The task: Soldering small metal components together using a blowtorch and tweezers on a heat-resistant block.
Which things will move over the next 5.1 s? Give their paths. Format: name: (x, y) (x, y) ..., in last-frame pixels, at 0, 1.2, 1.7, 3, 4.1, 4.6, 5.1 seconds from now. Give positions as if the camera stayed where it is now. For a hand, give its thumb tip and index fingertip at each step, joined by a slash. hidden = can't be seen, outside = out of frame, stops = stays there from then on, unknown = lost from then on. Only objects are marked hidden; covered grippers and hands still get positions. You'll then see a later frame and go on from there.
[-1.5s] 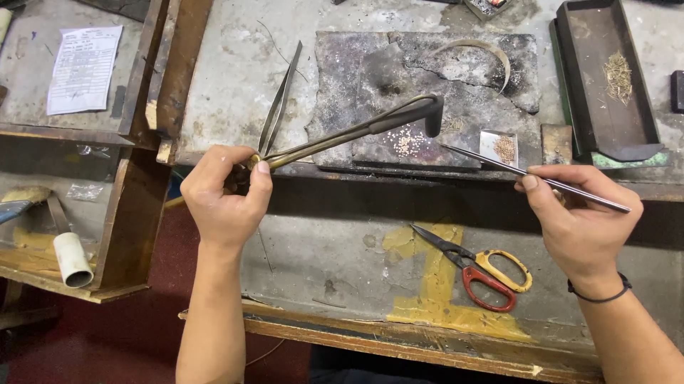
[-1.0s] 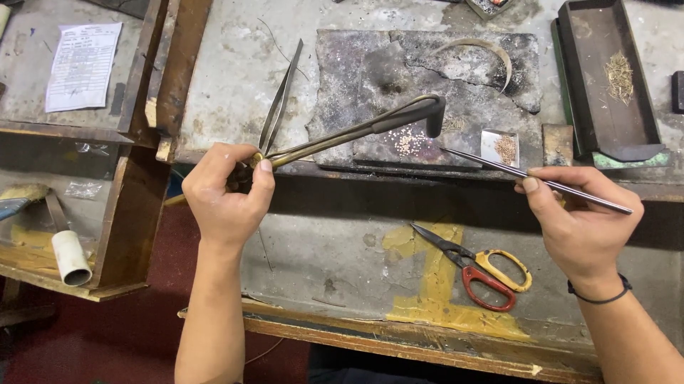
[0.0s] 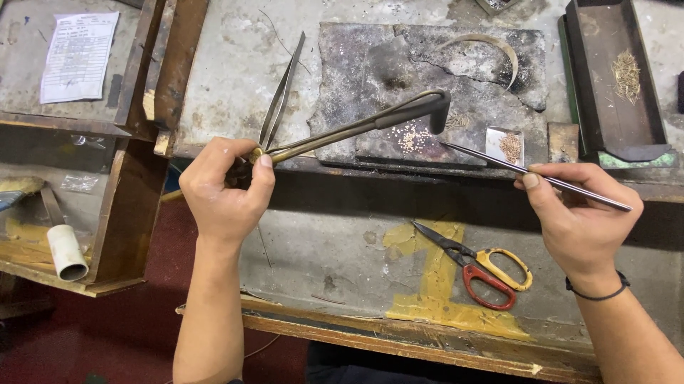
brass blowtorch with black nozzle: (333, 137) (320, 131) (319, 128) (317, 125) (327, 133) (331, 137) (332, 137)
long steel tweezers: (537, 176) (611, 167) (610, 168) (575, 174) (548, 191) (534, 189) (531, 189)
left hand: (260, 155)/(257, 151) (240, 154)/(239, 152) (240, 155)/(238, 151) (235, 153)/(233, 149) (248, 155)/(246, 151) (254, 156)/(252, 152) (255, 156)/(253, 154)
right hand: (528, 171)/(536, 168) (631, 169)/(637, 167) (620, 167)/(633, 166) (564, 168)/(570, 169) (540, 185)/(546, 182) (526, 185)/(533, 184) (523, 185)/(530, 184)

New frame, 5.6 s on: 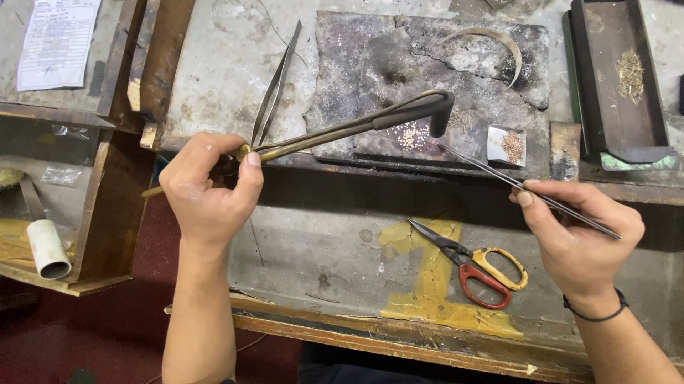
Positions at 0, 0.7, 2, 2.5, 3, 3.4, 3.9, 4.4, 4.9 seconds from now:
long steel tweezers: (531, 192) (530, 191) (621, 174) (609, 172) (577, 174) (555, 176) (545, 176) (537, 175) (535, 172)
right hand: (523, 188)/(531, 184) (523, 187)/(531, 184) (627, 173)/(636, 171) (610, 172)/(619, 166) (569, 169)/(572, 167) (547, 173)/(555, 169) (538, 173)/(547, 169) (530, 172)/(538, 167) (529, 171)/(540, 165)

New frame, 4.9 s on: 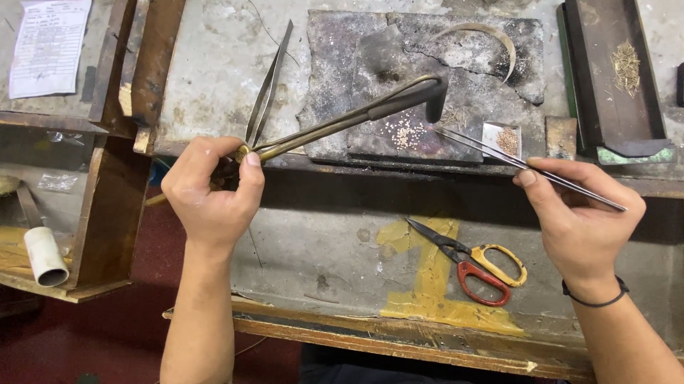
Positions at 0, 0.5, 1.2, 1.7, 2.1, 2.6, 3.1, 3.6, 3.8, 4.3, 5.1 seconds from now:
brass blowtorch with black nozzle: (326, 128) (327, 128) (318, 123) (324, 126) (325, 127) (326, 126) (325, 126) (328, 128) (326, 127) (314, 120) (311, 120)
long steel tweezers: (531, 169) (532, 168) (538, 168) (537, 168) (538, 168) (534, 168) (535, 168) (534, 168) (539, 170) (534, 166) (616, 166)
left hand: (246, 152)/(243, 151) (247, 152)/(244, 150) (237, 150)/(233, 147) (243, 151)/(238, 152) (243, 152)/(240, 151) (244, 152)/(239, 151) (244, 152)/(241, 150) (248, 153)/(244, 150) (245, 153)/(241, 149) (229, 152)/(224, 148) (225, 153)/(224, 147)
right hand: (525, 167)/(536, 161) (525, 166)/(535, 160) (531, 165)/(540, 159) (531, 166)/(542, 159) (531, 166)/(543, 157) (528, 167)/(540, 159) (527, 167)/(539, 159) (527, 167)/(539, 159) (532, 166)/(541, 160) (529, 161)/(535, 160) (628, 169)/(637, 163)

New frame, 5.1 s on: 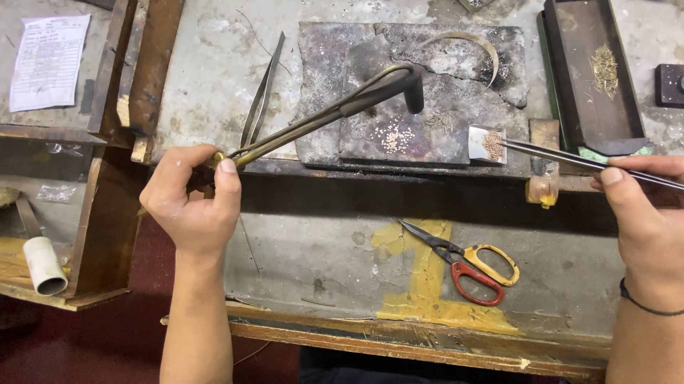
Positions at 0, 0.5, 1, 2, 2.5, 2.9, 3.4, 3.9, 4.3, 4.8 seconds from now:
long steel tweezers: (598, 165) (536, 180) (544, 182) (547, 178) (545, 180) (541, 180) (526, 185) (499, 175) (502, 167) (503, 162)
left hand: (221, 159)/(219, 155) (221, 160)/(218, 155) (221, 160)/(218, 155) (224, 161)/(221, 156) (224, 161)/(223, 156) (226, 161)/(223, 156) (236, 159)/(233, 158) (228, 158)/(225, 156) stops
right hand: (609, 169)/(618, 163) (532, 174)/(541, 175) (537, 176)/(548, 175) (542, 172)/(550, 169) (538, 174)/(547, 173) (534, 174)/(544, 174) (517, 179)/(527, 176) (493, 175)/(504, 171) (499, 166)/(507, 163) (499, 164)/(508, 159)

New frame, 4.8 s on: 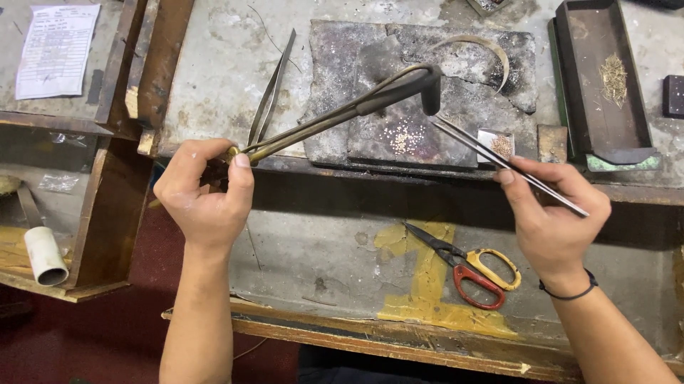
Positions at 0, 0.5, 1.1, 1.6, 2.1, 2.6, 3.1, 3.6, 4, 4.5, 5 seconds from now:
brass blowtorch with black nozzle: (317, 124) (321, 126) (308, 118) (308, 119) (310, 119) (311, 132) (309, 138) (315, 142) stops
long steel tweezers: (511, 166) (536, 183) (517, 156) (512, 157) (535, 172) (544, 171) (542, 168) (543, 171) (541, 170) (536, 170) (535, 170)
right hand: (507, 168)/(516, 164) (530, 174)/(536, 176) (512, 151)/(519, 150) (509, 149)/(514, 151) (529, 163)/(536, 166) (536, 166)/(543, 163) (537, 164)/(540, 160) (535, 169)/(542, 165) (533, 170)/(538, 165) (527, 170)/(533, 166) (526, 169)/(532, 166)

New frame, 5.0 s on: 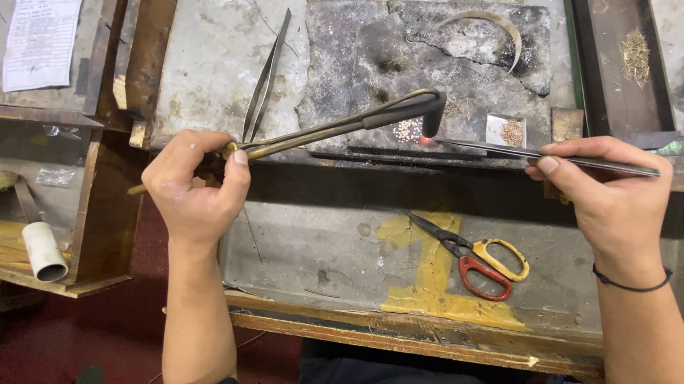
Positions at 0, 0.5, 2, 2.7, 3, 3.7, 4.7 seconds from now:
brass blowtorch with black nozzle: (317, 132) (315, 131) (302, 117) (304, 117) (305, 117) (314, 112) (318, 112)
long steel tweezers: (548, 157) (544, 158) (636, 152) (610, 142) (572, 148) (561, 151) (539, 146)
left hand: (235, 151)/(230, 146) (230, 151)/(226, 145) (217, 148)/(214, 142) (218, 148)/(215, 142) (216, 149)/(214, 144) (231, 143)/(226, 135) (235, 142)/(233, 138)
right hand: (539, 156)/(545, 153) (535, 156)/(543, 153) (633, 149)/(635, 141) (615, 137)/(617, 134) (567, 143)/(567, 145) (556, 143)/(556, 147) (533, 142)/(537, 142)

